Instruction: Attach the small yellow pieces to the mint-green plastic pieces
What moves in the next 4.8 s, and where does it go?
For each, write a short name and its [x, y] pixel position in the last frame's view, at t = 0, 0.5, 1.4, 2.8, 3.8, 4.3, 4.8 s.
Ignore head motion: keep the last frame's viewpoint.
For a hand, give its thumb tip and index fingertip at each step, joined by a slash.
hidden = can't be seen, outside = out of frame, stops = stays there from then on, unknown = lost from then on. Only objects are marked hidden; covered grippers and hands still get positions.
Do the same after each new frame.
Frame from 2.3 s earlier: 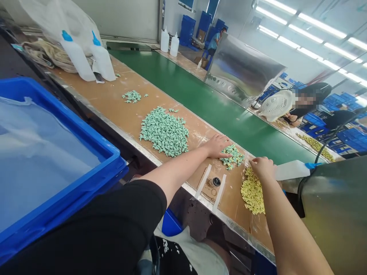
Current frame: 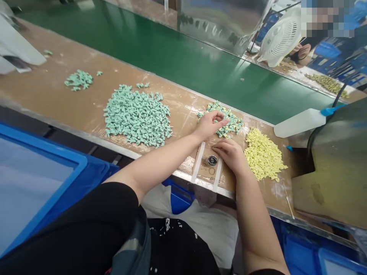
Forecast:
small yellow piece: [213, 147] [215, 146] [216, 145] [211, 158] [239, 135] [235, 134] [233, 137]
mint-green plastic piece: hidden hidden hidden [229, 118] [232, 132] stops
left hand: [232, 119]/[224, 119] [231, 119]/[226, 119] [231, 117]/[226, 118] [232, 120]/[228, 120] [236, 136]/[235, 135] [232, 136]/[233, 135] [232, 138]/[228, 139]
right hand: [214, 147]/[212, 148] [216, 146]/[215, 148] [217, 143]/[218, 146] [214, 157]/[210, 157] [240, 134]/[240, 135] [234, 134]/[236, 135] [232, 136]/[238, 138]

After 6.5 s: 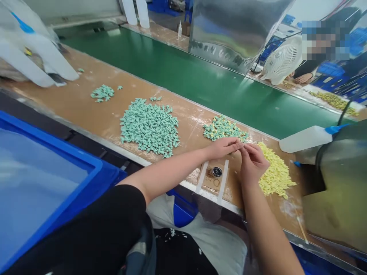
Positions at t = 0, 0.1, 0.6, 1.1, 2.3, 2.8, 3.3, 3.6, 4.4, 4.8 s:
small yellow piece: hidden hidden [235, 151] [231, 165] [218, 171] [250, 149] [250, 146] [251, 146] [242, 146] [241, 147]
left hand: [245, 144]/[236, 152] [244, 141]/[233, 150] [243, 146]/[227, 154] [200, 143]/[192, 143] [240, 127]/[223, 131] [244, 136]/[243, 138] [242, 145]/[238, 144] [238, 137]/[239, 143] [243, 149]/[236, 153] [240, 150]/[234, 154]
right hand: [241, 146]/[241, 145] [238, 147]/[237, 145] [238, 151]/[235, 151] [234, 166]/[228, 165] [221, 172]/[217, 171] [253, 150]/[248, 150] [252, 146]/[249, 148] [252, 146]/[249, 147] [246, 147]/[244, 147] [243, 147]/[242, 147]

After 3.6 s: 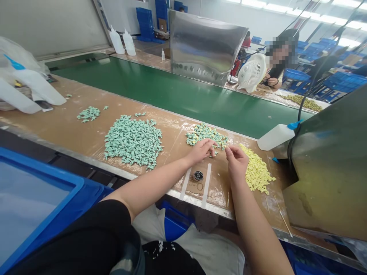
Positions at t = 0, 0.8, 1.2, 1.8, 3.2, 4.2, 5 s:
small yellow piece: [225, 147] [219, 149] [218, 150] [219, 153] hidden hidden hidden
mint-green plastic piece: [214, 147] [216, 147] [216, 149] [217, 152] [210, 154] hidden hidden
small yellow piece: hidden hidden hidden hidden [232, 156] [218, 150] [209, 163]
left hand: [214, 141]/[217, 146] [220, 152]/[215, 156] [218, 153]/[214, 157] [217, 155]/[215, 159] [212, 140]/[207, 149] [218, 146]/[212, 154] [202, 146]/[194, 150]
right hand: [226, 147]/[225, 149] [221, 149]/[221, 149] [218, 150]/[219, 149] [219, 152]/[220, 154] [233, 158]/[233, 156] [217, 150]/[218, 152] [210, 164]/[210, 164]

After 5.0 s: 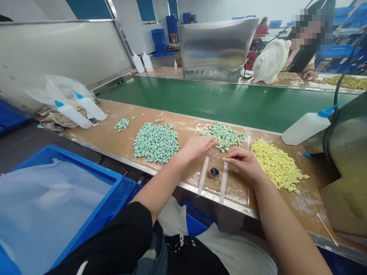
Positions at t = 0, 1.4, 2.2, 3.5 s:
small yellow piece: [224, 159] [226, 156] [251, 147] [228, 150]
mint-green plastic piece: hidden hidden [222, 140] [226, 150]
left hand: [216, 143]/[209, 148] [176, 151]/[177, 151] [226, 143]/[222, 139] [228, 152]/[223, 156]
right hand: [224, 159]/[225, 160] [228, 157]/[227, 159] [254, 146]/[246, 153] [229, 151]/[226, 151]

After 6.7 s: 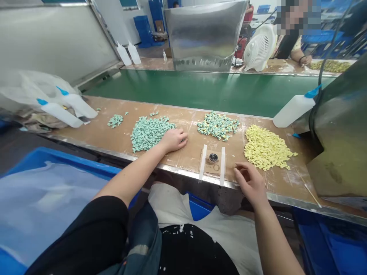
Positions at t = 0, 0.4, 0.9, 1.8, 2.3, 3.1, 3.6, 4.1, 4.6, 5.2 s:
handful of mint-green plastic pieces: hidden hidden [179, 137] [185, 119] [207, 129] [211, 138] [213, 140] hidden hidden hidden
small yellow piece: hidden hidden hidden hidden hidden hidden hidden hidden [243, 135] [221, 159]
left hand: [186, 140]/[184, 140] [188, 143]/[183, 144] [185, 134]/[179, 139] [181, 110]/[184, 114] [216, 111]/[214, 124] [227, 125]/[220, 136] [226, 131]/[222, 135] stops
right hand: [235, 171]/[234, 167] [231, 171]/[230, 169] [231, 171]/[229, 170] [229, 168]/[229, 171] [222, 131]/[223, 132] [225, 132]/[224, 132] [239, 127]/[238, 125] [250, 137]/[249, 139] [242, 137]/[242, 140] [224, 160]/[220, 161]

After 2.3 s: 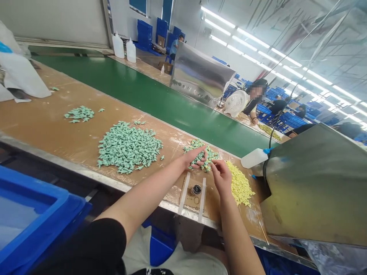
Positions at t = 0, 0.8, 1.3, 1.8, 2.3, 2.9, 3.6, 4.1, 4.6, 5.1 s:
handful of mint-green plastic pieces: [198, 159] [199, 169] [199, 170] hidden hidden hidden hidden hidden hidden hidden
small yellow piece: hidden hidden hidden hidden [223, 170] [203, 191] [203, 189] [198, 188] [220, 170] [219, 169]
left hand: [209, 146]/[205, 156] [215, 160]/[206, 168] [212, 164]/[208, 167] [212, 163]/[210, 168] [212, 164]/[211, 168] [212, 164]/[210, 168] [211, 163]/[210, 168] [211, 163]/[210, 168] [213, 168]/[209, 172] [214, 171]/[210, 175]
right hand: [212, 165]/[210, 165] [212, 165]/[210, 165] [224, 164]/[222, 161] [227, 173]/[225, 174] [222, 172]/[221, 174] [206, 193]/[202, 193] [203, 189]/[203, 189] [198, 188]/[198, 190] [220, 171]/[220, 172] [219, 171]/[219, 171]

